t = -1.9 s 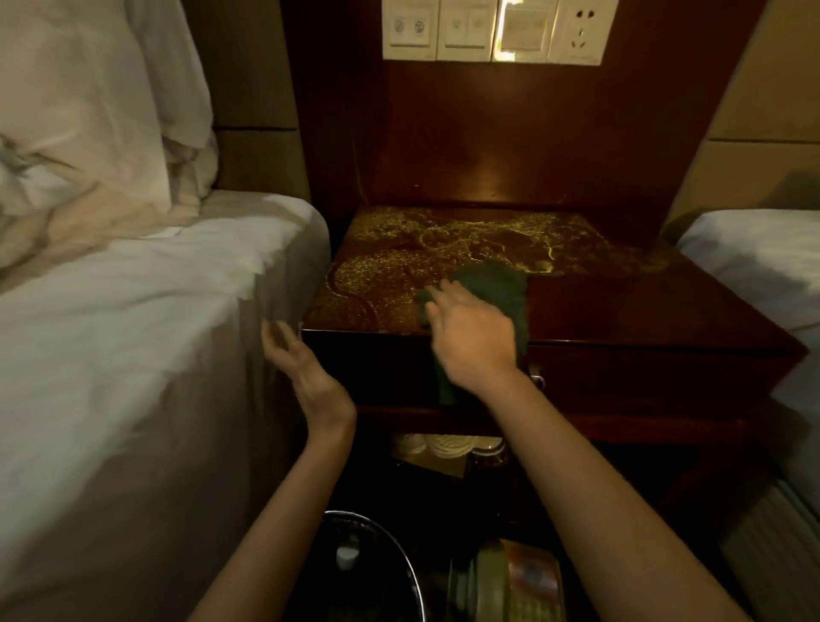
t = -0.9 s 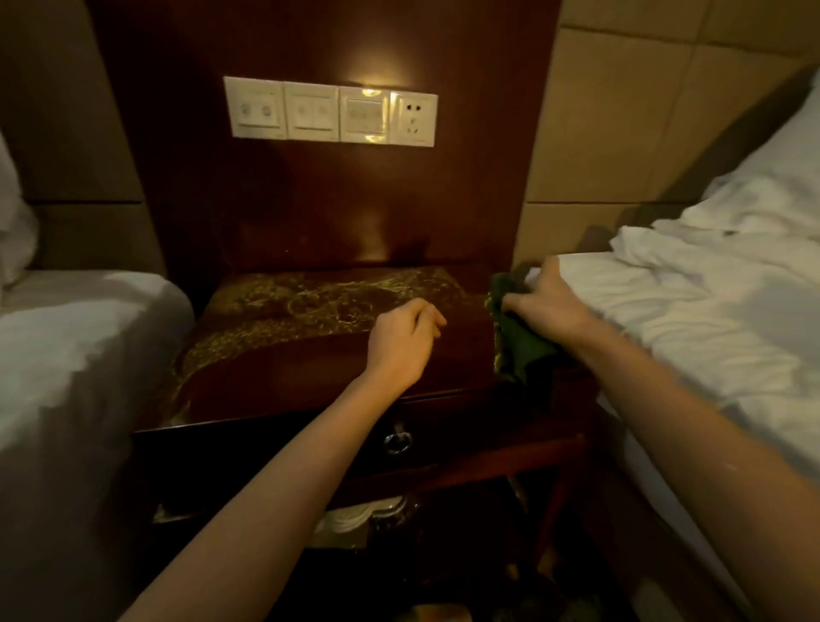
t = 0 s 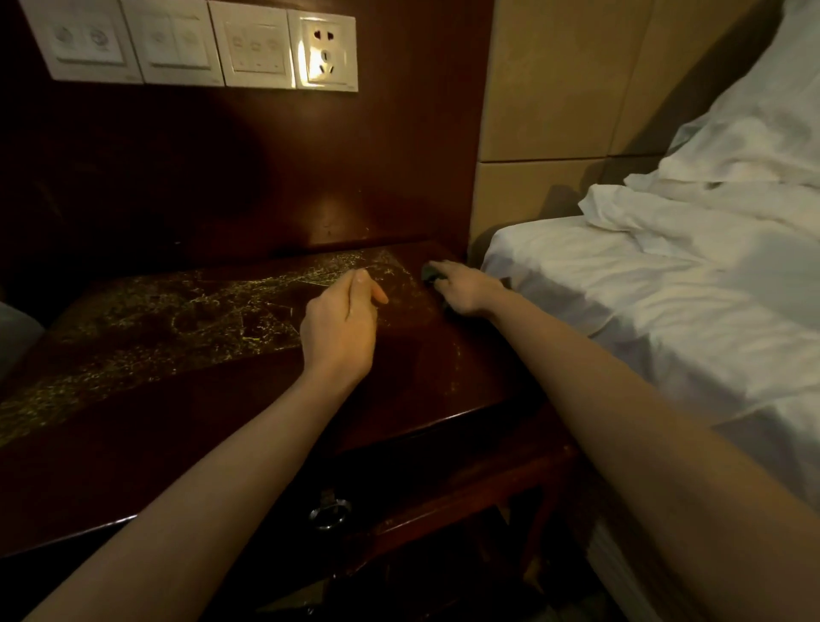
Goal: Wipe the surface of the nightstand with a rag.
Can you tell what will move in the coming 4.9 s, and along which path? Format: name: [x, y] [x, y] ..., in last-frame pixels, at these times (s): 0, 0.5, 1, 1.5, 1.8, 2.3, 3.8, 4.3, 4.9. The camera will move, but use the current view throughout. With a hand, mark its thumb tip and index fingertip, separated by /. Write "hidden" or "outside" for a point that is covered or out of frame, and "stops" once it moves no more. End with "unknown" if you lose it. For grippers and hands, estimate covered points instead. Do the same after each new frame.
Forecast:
dark green rag: [432, 276] [500, 338] [472, 383] [443, 278] [411, 248] [412, 253] [326, 264] [326, 279] [357, 319]
left hand: [357, 267]/[387, 298] [340, 262]/[378, 294] [297, 256]/[348, 283] [351, 259]/[339, 255] [311, 269]/[308, 263] [296, 266]/[293, 260] [245, 265]/[247, 248] [244, 263]/[245, 244] [253, 269]/[251, 252]
right hand: [435, 278]/[429, 261] [501, 325]/[479, 305] [466, 356]/[448, 330] [445, 275]/[443, 269] [415, 243]/[410, 238] [416, 246]/[411, 242] [331, 260]/[315, 256] [328, 274]/[306, 272] [348, 301]/[320, 303]

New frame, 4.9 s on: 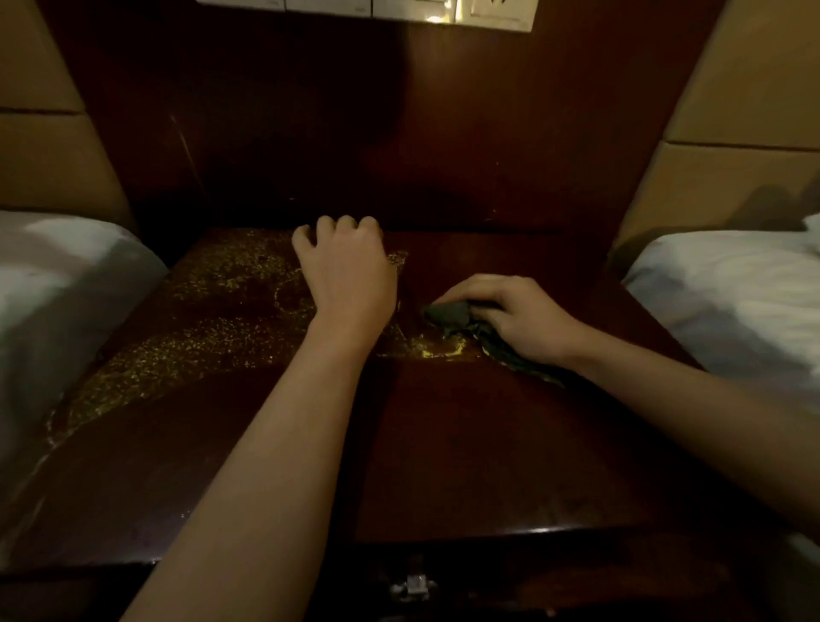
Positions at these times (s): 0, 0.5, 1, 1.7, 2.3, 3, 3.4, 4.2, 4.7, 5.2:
dark green rag: [474, 330] [521, 328] [331, 358] [414, 251] [354, 249] [306, 235] [264, 241] [181, 293] [185, 281] [167, 369]
left hand: [368, 249]/[368, 226] [395, 245]/[396, 221] [188, 325]/[223, 302] [254, 348]/[265, 338] [269, 351]/[270, 344] [218, 333]/[233, 338] [222, 332]/[239, 333] [214, 363]/[200, 333] [222, 348]/[207, 321] outside
right hand: [467, 306]/[434, 301] [542, 314]/[519, 286] [340, 327]/[307, 305] [427, 247]/[425, 234] [369, 245]/[357, 234] [316, 227]/[302, 212] [274, 230]/[252, 212] [178, 277]/[138, 286] [186, 267]/[151, 276] [132, 338]/[76, 363]

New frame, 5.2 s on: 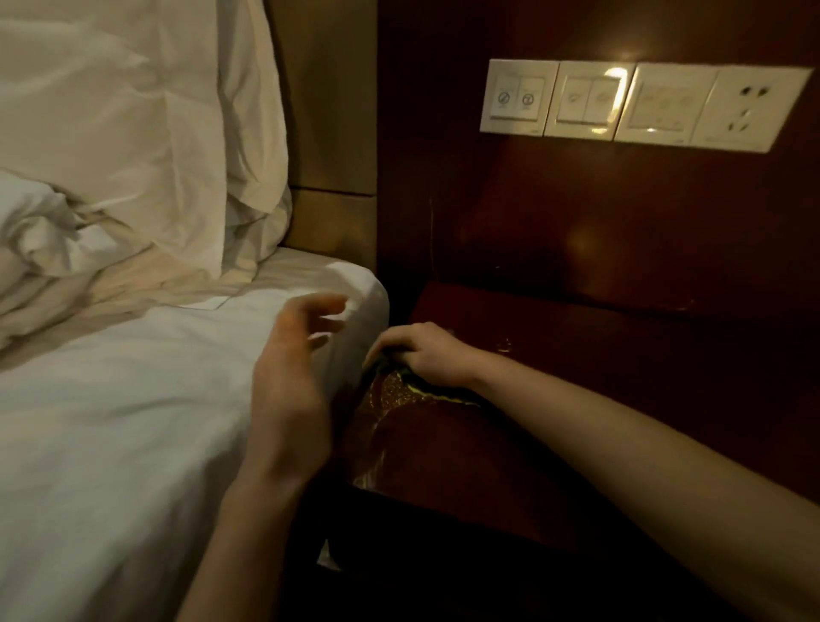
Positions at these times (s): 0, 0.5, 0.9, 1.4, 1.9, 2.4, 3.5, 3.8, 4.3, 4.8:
dark green rag: [416, 381] [363, 460] outside outside [647, 437] [672, 506] [547, 338] [475, 325] [511, 405] [558, 469]
left hand: [304, 307]/[345, 301] outside/[174, 374] [66, 390]/[212, 399] [310, 428]/[339, 424] [347, 459]/[374, 408] [343, 453]/[330, 382] [344, 460]/[324, 405] [344, 458]/[349, 419] [344, 456]/[341, 417] [337, 457]/[337, 406]
right hand: [397, 352]/[366, 362] [354, 426]/[310, 432] outside outside [674, 346]/[658, 371] [678, 474]/[710, 452] [569, 345]/[556, 321] [485, 323]/[475, 317] [531, 400]/[498, 392] [587, 458]/[546, 450]

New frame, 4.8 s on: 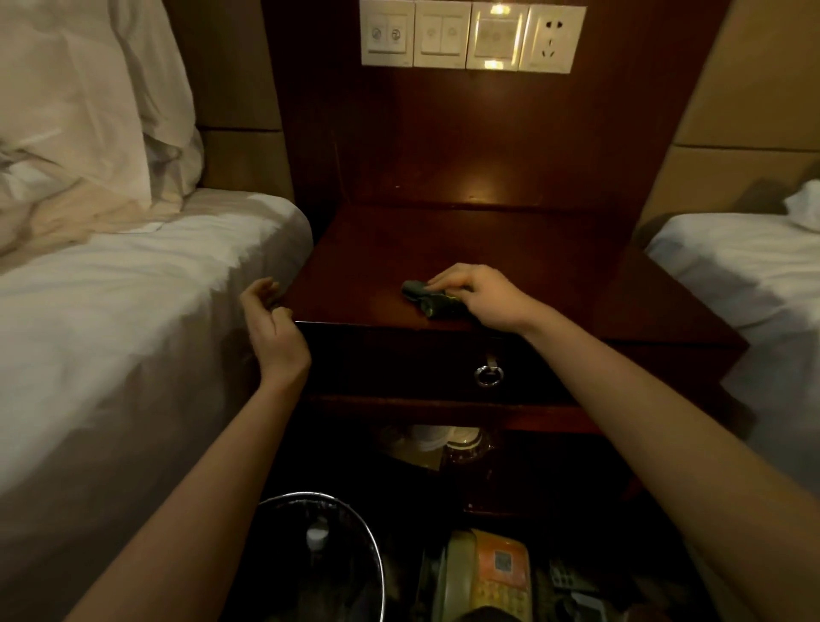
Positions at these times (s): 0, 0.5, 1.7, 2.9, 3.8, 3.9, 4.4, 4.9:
dark green rag: [433, 300] [343, 574] [419, 476] [591, 510] [660, 492] [638, 498] [607, 477] [600, 467]
left hand: [280, 311]/[274, 282] [283, 308]/[273, 262] [398, 412]/[414, 421] [521, 417]/[528, 429] [576, 457]/[568, 456] [565, 443]/[560, 450] [618, 410]/[600, 418] [584, 381]/[587, 401]
right hand: [449, 289]/[425, 291] [330, 551]/[306, 544] [474, 436]/[458, 445] [589, 469]/[565, 432] [693, 382]/[639, 430] [658, 399]/[647, 444] [650, 473]/[650, 390] [643, 481]/[625, 479]

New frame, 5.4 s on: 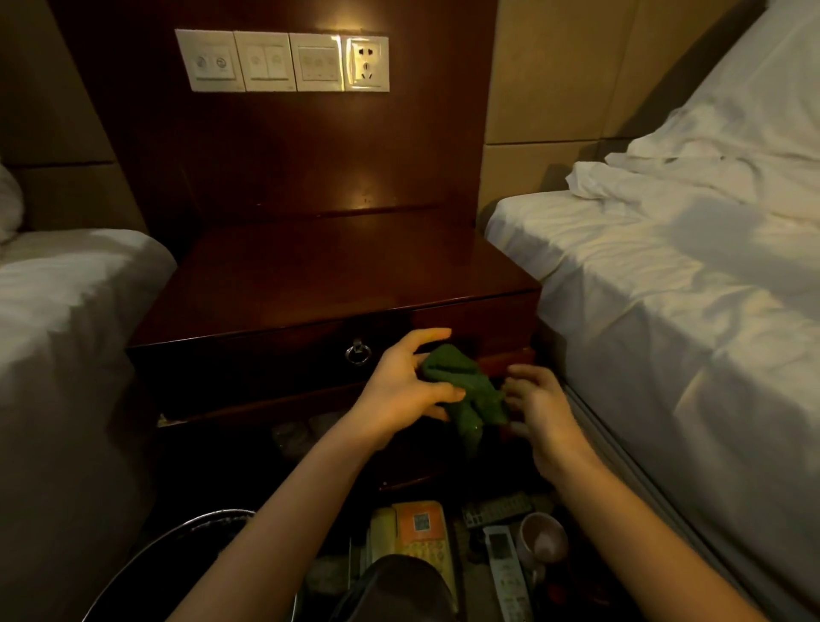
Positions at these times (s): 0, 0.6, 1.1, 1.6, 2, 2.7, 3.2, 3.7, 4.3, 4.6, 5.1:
dark green rag: [466, 391] [532, 241] [411, 285] [405, 228] [454, 251] [489, 279] [384, 287] [426, 230] [264, 247] [339, 245] [282, 237]
left hand: [463, 395]/[452, 330] [393, 288]/[391, 264] [321, 229]/[319, 229] [269, 239]/[265, 233] [284, 242]/[284, 237] [212, 243]/[213, 239] [192, 249]/[198, 249] [189, 248]/[188, 251] [178, 262]/[180, 246] [164, 271]/[173, 252] [133, 223]/[129, 222]
right hand: [501, 377]/[496, 367] [529, 255]/[541, 226] [373, 281]/[361, 267] [368, 224]/[371, 220] [447, 254]/[440, 243] [431, 262]/[441, 268] [329, 282]/[328, 265] [400, 217]/[415, 227] [234, 255]/[220, 249] [334, 246]/[320, 239] [223, 236]/[222, 233]

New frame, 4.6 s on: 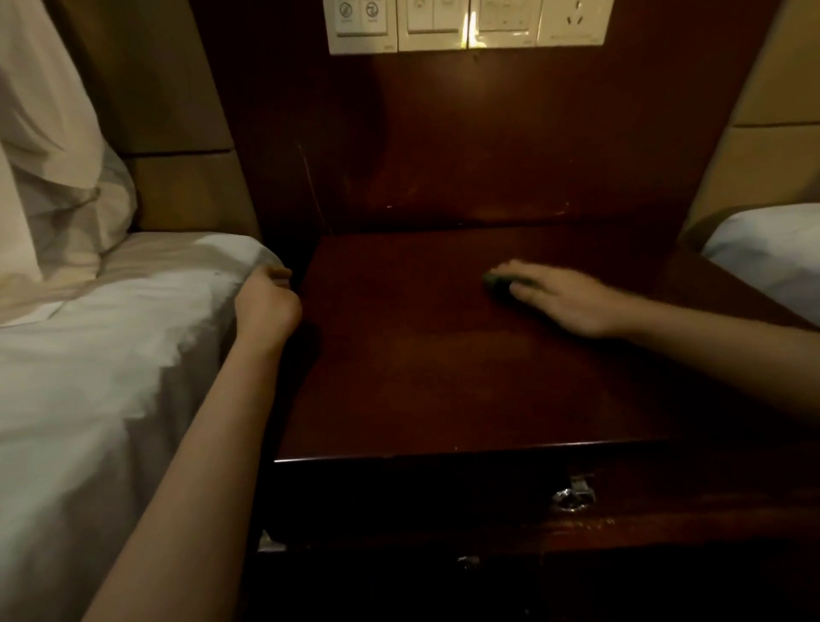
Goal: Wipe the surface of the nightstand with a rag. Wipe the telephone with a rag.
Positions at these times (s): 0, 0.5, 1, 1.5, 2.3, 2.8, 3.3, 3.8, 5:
dark green rag: [515, 283] [422, 258] [511, 387] [396, 438] outside outside outside outside outside
left hand: [277, 303]/[288, 274] [246, 241]/[241, 235] [254, 322]/[258, 307] [106, 464]/[202, 408] outside outside outside outside outside
right hand: [509, 286]/[484, 271] [349, 255]/[346, 247] [440, 376]/[417, 356] [260, 423]/[270, 369] outside outside outside outside outside

